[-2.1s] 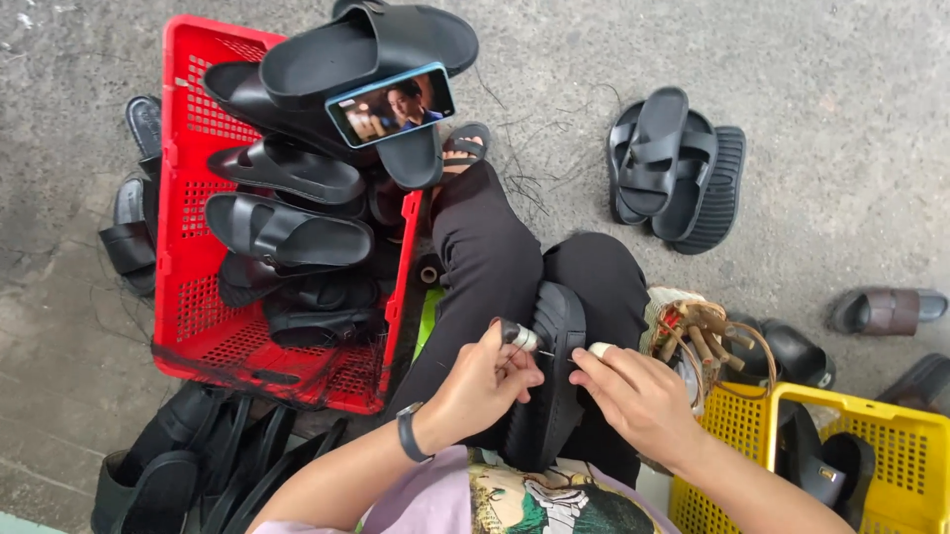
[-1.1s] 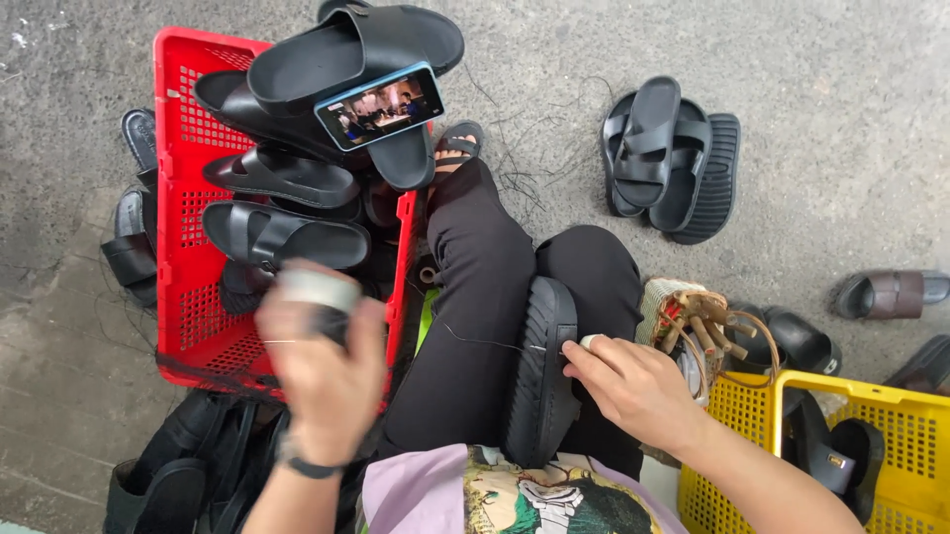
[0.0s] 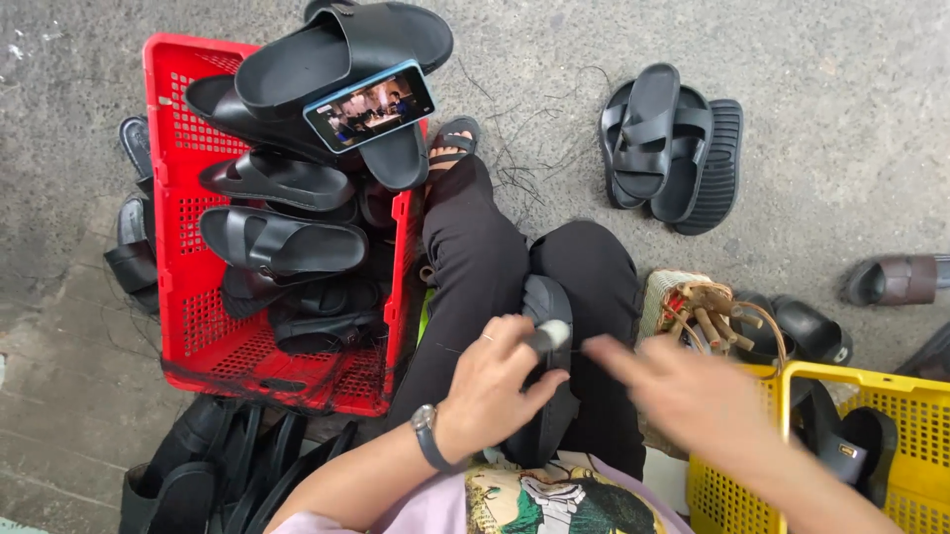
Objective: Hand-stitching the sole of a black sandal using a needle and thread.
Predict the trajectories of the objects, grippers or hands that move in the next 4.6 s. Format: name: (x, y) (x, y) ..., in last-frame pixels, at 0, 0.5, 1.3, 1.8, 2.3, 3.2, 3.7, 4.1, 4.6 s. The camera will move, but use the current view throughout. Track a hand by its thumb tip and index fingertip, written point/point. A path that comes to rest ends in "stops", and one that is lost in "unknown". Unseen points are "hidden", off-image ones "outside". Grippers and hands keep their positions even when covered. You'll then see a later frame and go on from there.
wooden-handled stitching awl: hidden hidden (607, 380) (590, 343) (591, 346) (593, 351) (571, 337) (576, 343) (589, 352)
black stitching thread: hidden (609, 355) (506, 324) (449, 306) hidden hidden hidden hidden hidden
left hand: (558, 377)/(540, 355) (550, 390)/(546, 392) (487, 203)/(511, 228) (534, 370)/(522, 318) (535, 377)/(514, 369) (525, 367)/(515, 329) (527, 366)/(521, 326) (538, 368)/(524, 322) (540, 374)/(531, 313)
right hand: (642, 380)/(592, 345) (705, 383)/(701, 360) (588, 383)/(574, 367) (605, 359)/(564, 331) (577, 362)/(570, 335) (610, 368)/(562, 331) (583, 366)/(565, 331) (588, 368)/(569, 333) (616, 367)/(569, 336)

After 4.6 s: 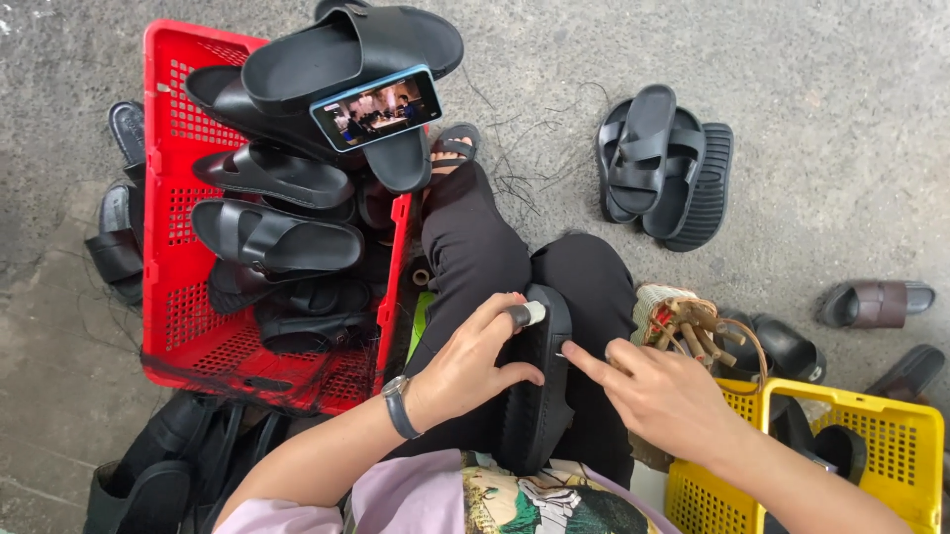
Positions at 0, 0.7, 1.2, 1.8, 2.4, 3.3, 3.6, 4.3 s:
wooden-handled stitching awl: (586, 360) (582, 356) (568, 347) (545, 347) (551, 347) (615, 392) (603, 386) (591, 368)
black stitching thread: hidden hidden hidden hidden hidden (578, 386) (569, 387) (452, 317)
left hand: (538, 380)/(532, 319) (539, 374)/(530, 317) (543, 376)/(531, 318) (535, 376)/(523, 320) (515, 363)/(511, 328) (554, 394)/(562, 355) (550, 403)/(535, 392) (521, 387)/(519, 330)
right hand: (611, 376)/(567, 344) (599, 376)/(564, 339) (588, 374)/(565, 341) (565, 368)/(554, 339) (565, 368)/(559, 340) (611, 401)/(605, 377) (592, 400)/(593, 369) (600, 380)/(568, 348)

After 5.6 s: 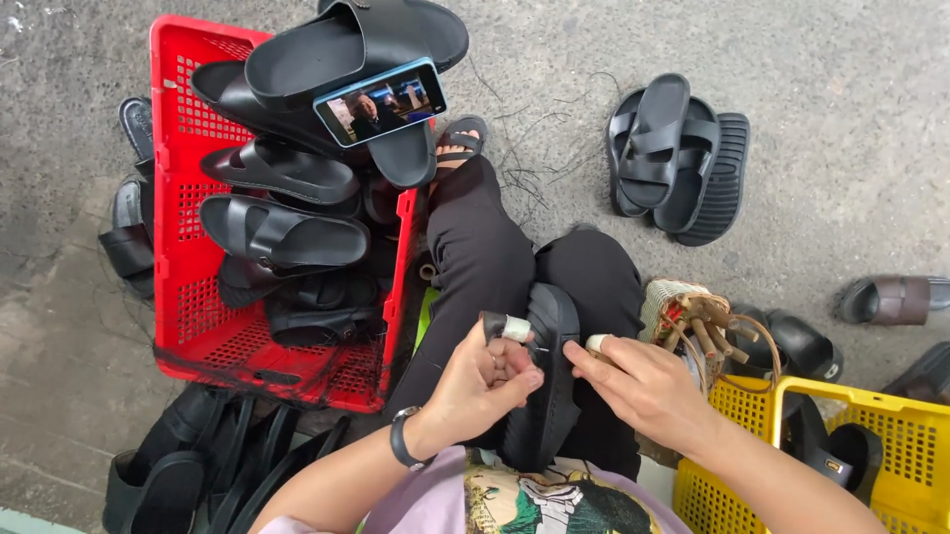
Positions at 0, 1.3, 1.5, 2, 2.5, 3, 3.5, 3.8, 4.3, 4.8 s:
wooden-handled stitching awl: (582, 352) (611, 408) (606, 411) (604, 352) (587, 346) (571, 340) (570, 344) (570, 346) (579, 351) (589, 356)
left hand: (535, 379)/(529, 335) (543, 370)/(545, 389) (548, 270)/(559, 286) (472, 312)/(480, 280) (537, 360)/(527, 317) (536, 381)/(521, 333) (538, 369)/(510, 326) (508, 361)/(525, 342) (560, 367)/(570, 362) (551, 383)/(522, 359)
right hand: (590, 376)/(568, 346) (601, 415)/(585, 394) (601, 404)/(586, 384) (607, 364)/(573, 336) (582, 356)/(558, 329) (594, 365)/(566, 333) (577, 356)/(562, 327) (578, 364)/(574, 334) (655, 385)/(609, 363) (642, 373)/(647, 319)

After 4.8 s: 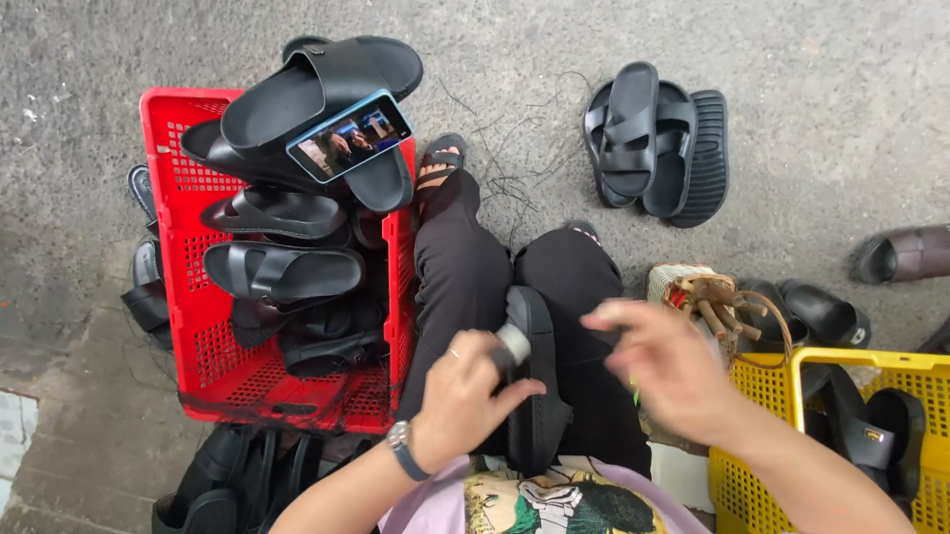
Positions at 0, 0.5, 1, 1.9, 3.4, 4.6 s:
wooden-handled stitching awl: (574, 353) (584, 357) (645, 356) (603, 388) (557, 342) (557, 357)
left hand: (537, 383)/(504, 363) (539, 393)/(493, 344) (531, 376)/(494, 345) (477, 318)/(509, 321) (509, 363)/(511, 347) (531, 379)/(499, 362)
right hand: (623, 364)/(620, 309) (588, 369)/(569, 345) (663, 355)/(654, 337) (580, 389)/(569, 377) (569, 356)/(558, 329) (570, 371)/(554, 331)

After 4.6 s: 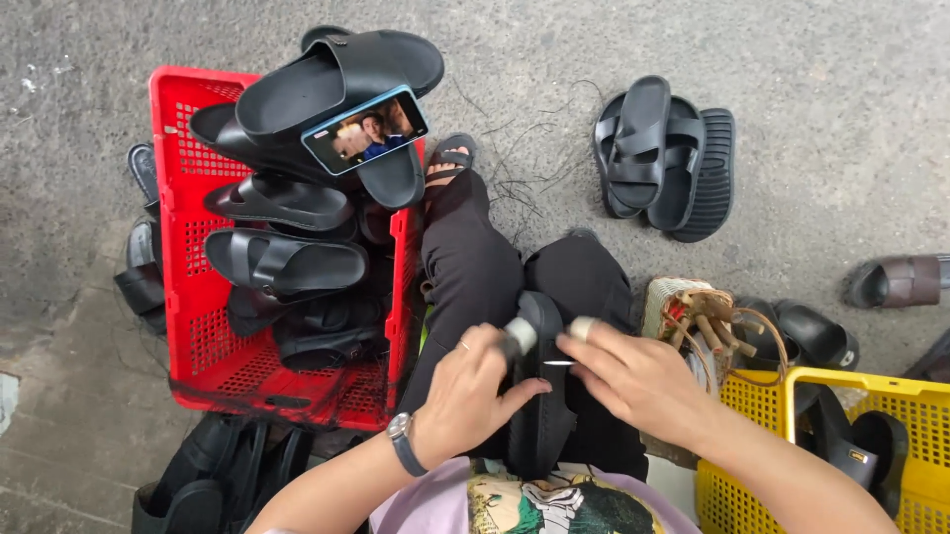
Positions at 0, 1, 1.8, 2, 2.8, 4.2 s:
wooden-handled stitching awl: (567, 363) (596, 349) (563, 349) (568, 348) hidden (589, 358)
left hand: (541, 385)/(511, 366) (459, 305)/(458, 273) (530, 378)/(504, 358) (506, 370)/(525, 352) (523, 362)/(509, 320) (526, 381)/(519, 348)
right hand: (579, 378)/(566, 337) (600, 364)/(562, 338) (572, 366)/(564, 336) (575, 360)/(568, 337) (582, 360)/(555, 336) (574, 369)/(571, 355)

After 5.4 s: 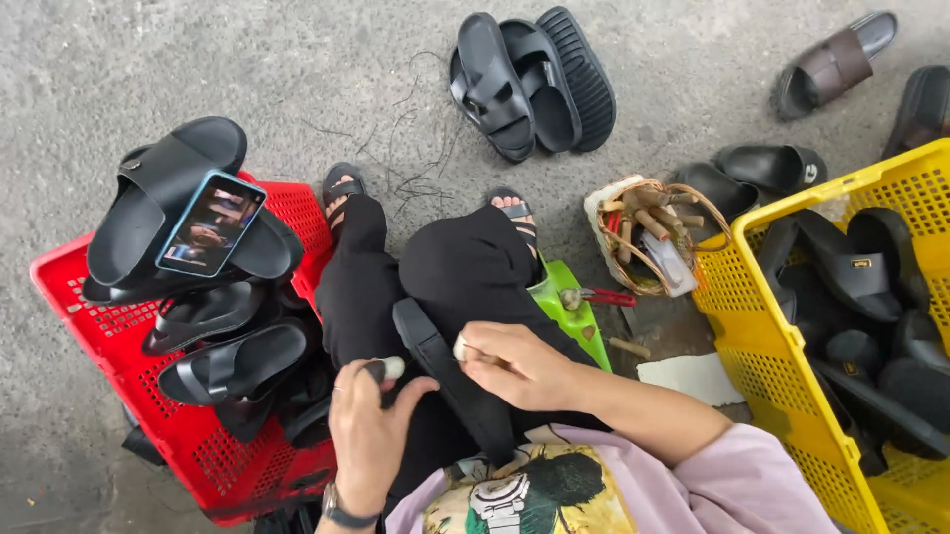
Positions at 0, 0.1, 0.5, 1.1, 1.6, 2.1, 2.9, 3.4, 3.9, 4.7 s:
black sandal with ridged sole: (454, 380) (454, 380) (454, 380) (454, 380) (454, 380) (454, 380) (454, 380) (454, 380) (435, 337) (464, 314)
wooden-handled stitching awl: (479, 357) (482, 357) hidden hidden hidden hidden hidden (605, 254) (503, 314) (528, 326)
red thread snips: (606, 297) (606, 297) (607, 295) (511, 319) (457, 328) (461, 325) hidden hidden hidden hidden
black stitching thread: hidden hidden hidden (375, 308) (428, 330) hidden hidden hidden hidden hidden
left hand: (434, 384)/(396, 374) (437, 381)/(396, 378) (408, 365)/(370, 338) (448, 329)/(433, 326) (446, 321)/(433, 316) (413, 332)/(411, 299) (403, 367)/(364, 331) (424, 356)/(404, 322) (420, 360)/(399, 324) (505, 387)/(475, 362)
right hand: (473, 372)/(477, 377) (473, 367)/(480, 371) (614, 316)/(608, 284) (539, 324)/(515, 298) (460, 334)/(454, 310) (473, 323)/(465, 292) (612, 272)/(614, 257) (603, 278)/(609, 244) (455, 337)/(453, 261) (506, 329)/(505, 272)

